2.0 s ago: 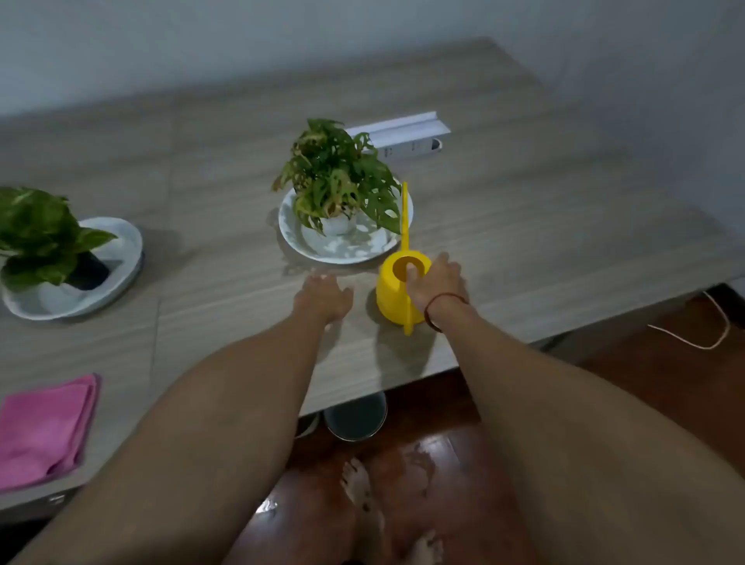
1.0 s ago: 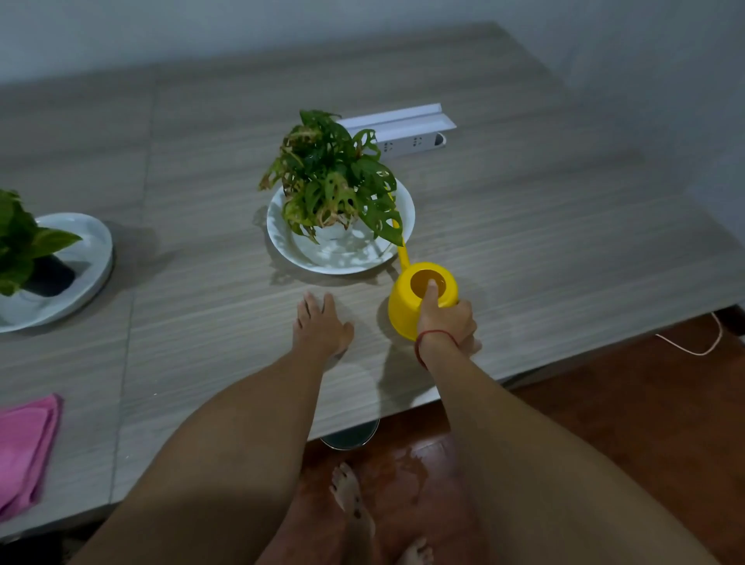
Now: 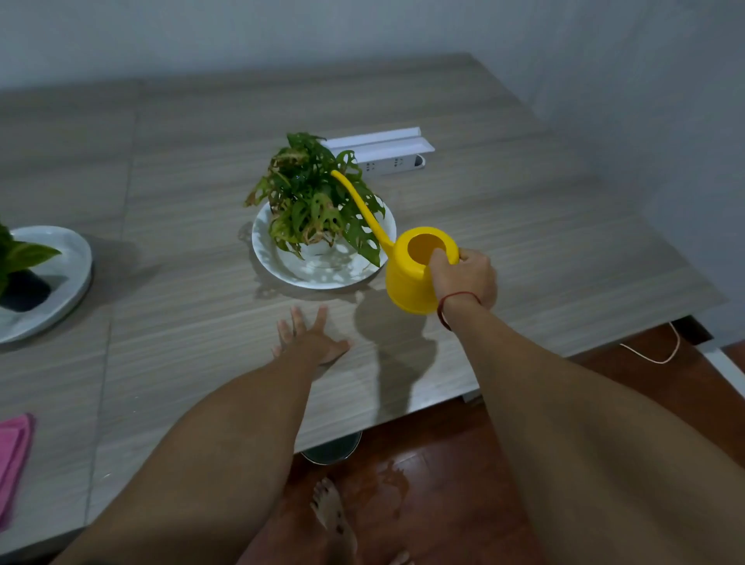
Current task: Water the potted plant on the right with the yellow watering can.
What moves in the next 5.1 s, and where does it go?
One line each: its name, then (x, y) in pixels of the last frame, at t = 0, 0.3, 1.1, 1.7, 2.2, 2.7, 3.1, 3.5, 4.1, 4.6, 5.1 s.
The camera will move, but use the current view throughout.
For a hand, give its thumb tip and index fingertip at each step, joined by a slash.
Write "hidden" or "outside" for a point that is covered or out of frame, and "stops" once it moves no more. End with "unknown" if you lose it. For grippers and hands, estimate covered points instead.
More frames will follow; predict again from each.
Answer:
yellow watering can: (419, 269) (410, 259) (423, 220) (438, 208) (441, 191) (441, 189) (440, 203) (433, 213) (443, 213) (441, 213) (443, 202)
right hand: (439, 253)/(439, 269) (424, 234)/(429, 250) (426, 187)/(443, 193) (442, 170)/(465, 176) (447, 153)/(467, 155) (444, 149)/(466, 153) (443, 163)/(464, 166) (437, 171)/(458, 174) (449, 173)/(471, 178) (446, 174)/(467, 181) (446, 159)/(466, 162)

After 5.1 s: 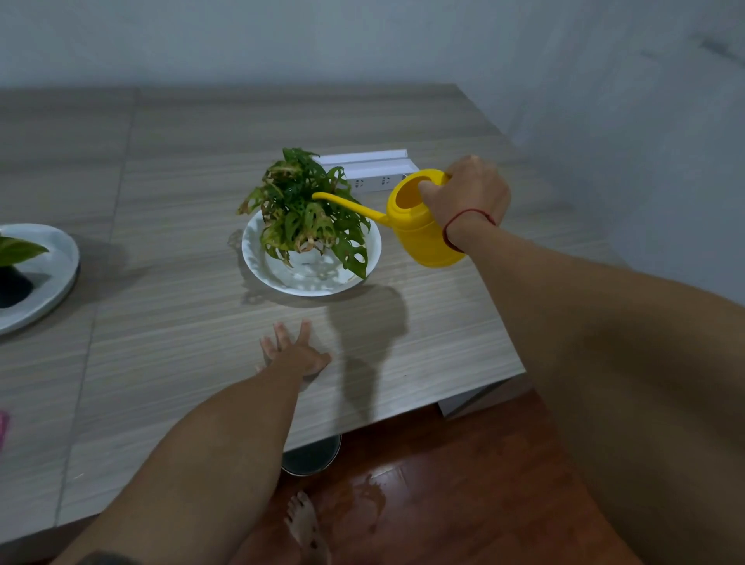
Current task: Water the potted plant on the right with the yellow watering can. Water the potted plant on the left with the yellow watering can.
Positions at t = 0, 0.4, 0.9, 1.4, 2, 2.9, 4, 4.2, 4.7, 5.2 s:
yellow watering can: (424, 218) (431, 214) (428, 222) (432, 218) (416, 230) (233, 266) (69, 228) (71, 211) (62, 165) (48, 152)
left hand: (332, 355)/(303, 323) (333, 355)/(304, 322) (332, 355)/(304, 322) (333, 354)/(304, 321) (331, 354)/(304, 322) (159, 333)/(116, 326) (97, 358)/(45, 348) (93, 361)/(46, 352) stops
right hand: (427, 181)/(445, 184) (434, 177)/(452, 176) (429, 184)/(449, 183) (436, 182)/(454, 184) (424, 192)/(441, 202) (243, 224)/(256, 246) (55, 189)/(79, 195) (47, 170)/(80, 168) (22, 121)/(56, 110) (7, 111)/(36, 94)

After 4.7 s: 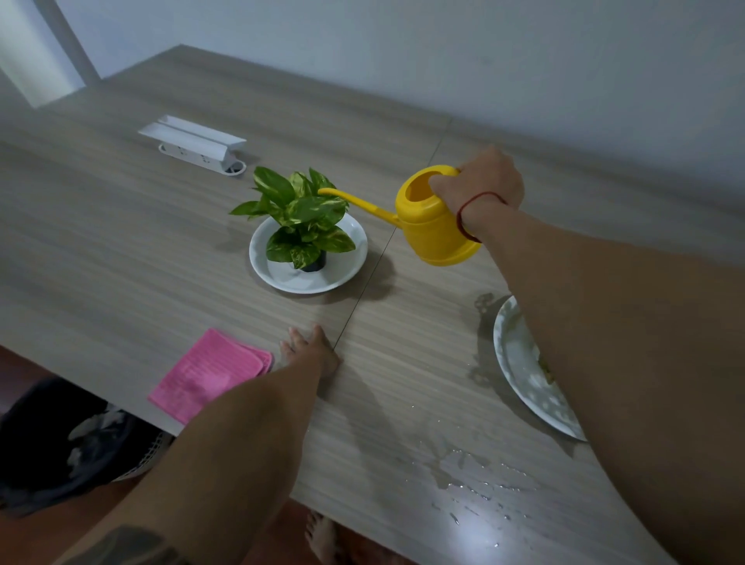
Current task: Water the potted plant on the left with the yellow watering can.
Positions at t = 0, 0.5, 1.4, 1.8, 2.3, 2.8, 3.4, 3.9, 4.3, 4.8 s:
yellow watering can: (433, 215) (433, 204) (421, 204) (427, 204) (418, 205) (413, 196) (420, 205) (429, 213) (424, 211) (420, 219)
right hand: (435, 176)/(457, 170) (433, 167)/(455, 155) (422, 167)/(443, 158) (426, 166)/(445, 154) (415, 167)/(436, 154) (412, 157)/(436, 141) (420, 166)/(441, 153) (432, 174)/(453, 159) (426, 172)/(447, 157) (419, 181)/(440, 170)

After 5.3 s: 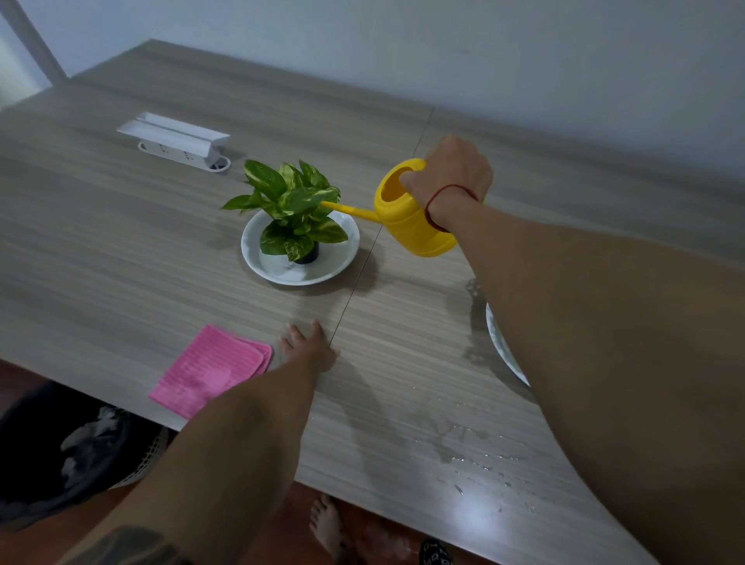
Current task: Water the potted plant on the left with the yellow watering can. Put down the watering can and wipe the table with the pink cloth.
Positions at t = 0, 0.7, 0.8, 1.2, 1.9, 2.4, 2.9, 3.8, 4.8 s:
yellow watering can: (412, 210) (402, 191) (403, 193) (408, 194) (407, 237) (616, 330) outside outside (668, 544)
pink cloth: (211, 369) (211, 369) (211, 369) (211, 369) (211, 369) (211, 369) (211, 369) (211, 369) (231, 367)
left hand: (338, 348)/(315, 318) (337, 348)/(313, 316) (338, 349)/(314, 317) (339, 348)/(315, 316) (336, 346)/(313, 317) (444, 350)/(410, 327) (611, 481)/(574, 431) (614, 500)/(585, 449) (226, 367)/(207, 358)
right hand: (410, 174)/(428, 163) (406, 156)/(423, 140) (405, 157)/(423, 142) (409, 156)/(428, 144) (429, 203)/(439, 217) (641, 275)/(631, 300) outside outside (316, 375)/(331, 352)

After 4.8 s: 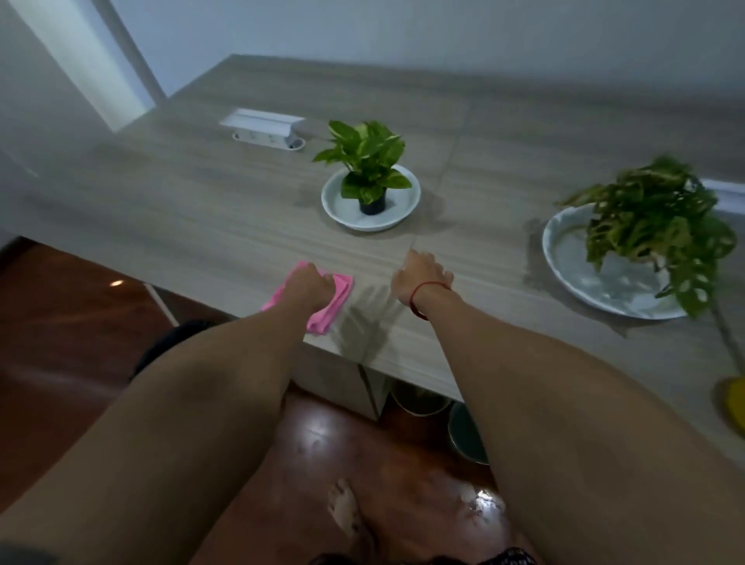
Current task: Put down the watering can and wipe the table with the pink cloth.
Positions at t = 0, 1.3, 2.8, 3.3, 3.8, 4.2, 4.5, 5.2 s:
pink cloth: (319, 299) (382, 313) (435, 332) (523, 373) (499, 368) (581, 387) (535, 370) (558, 376)
left hand: (326, 274)/(310, 273) (347, 301)/(345, 306) (374, 306)/(373, 286) (418, 311)/(415, 290) (426, 313)/(425, 292) (467, 324)/(466, 300) stops
right hand: (400, 271)/(409, 259) (393, 298)/(393, 301) (401, 316)/(422, 297) (493, 345)/(519, 331) (480, 353)/(496, 330) (557, 356)/(587, 349) (515, 347)/(541, 334) (535, 350)/(564, 342)

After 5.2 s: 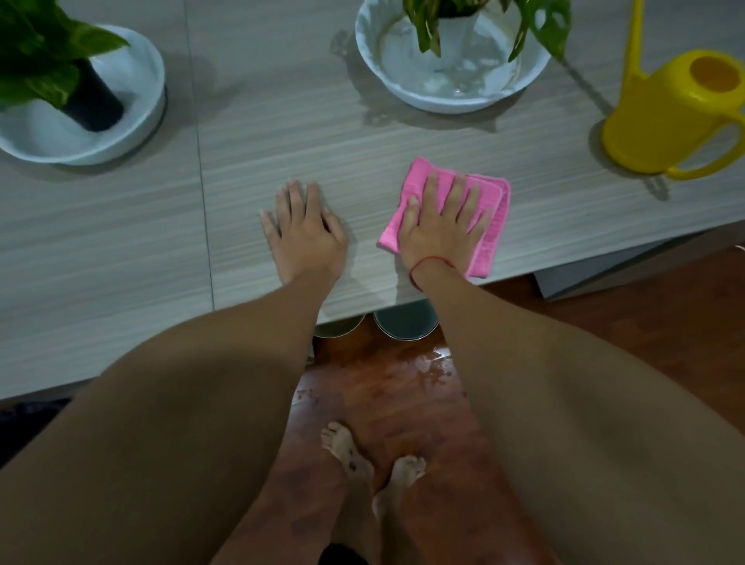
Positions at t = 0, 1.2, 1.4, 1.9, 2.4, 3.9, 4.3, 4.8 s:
pink cloth: (448, 218) (433, 174) (436, 193) (407, 148) (355, 157) (321, 154) (317, 121) (316, 150)
left hand: (323, 210)/(307, 180) (338, 176)/(324, 158) (328, 177)/(317, 154) (261, 182)/(230, 156) (264, 179)/(238, 154) (243, 166)/(216, 140) (239, 166)/(211, 142) (113, 202)/(89, 187)
right hand: (413, 200)/(439, 172) (398, 163)/(416, 132) (386, 208)/(409, 160) (376, 129)/(390, 108) (323, 155)/(323, 125) (290, 160)/(287, 132) (281, 113)/(290, 88) (276, 142)/(286, 117)

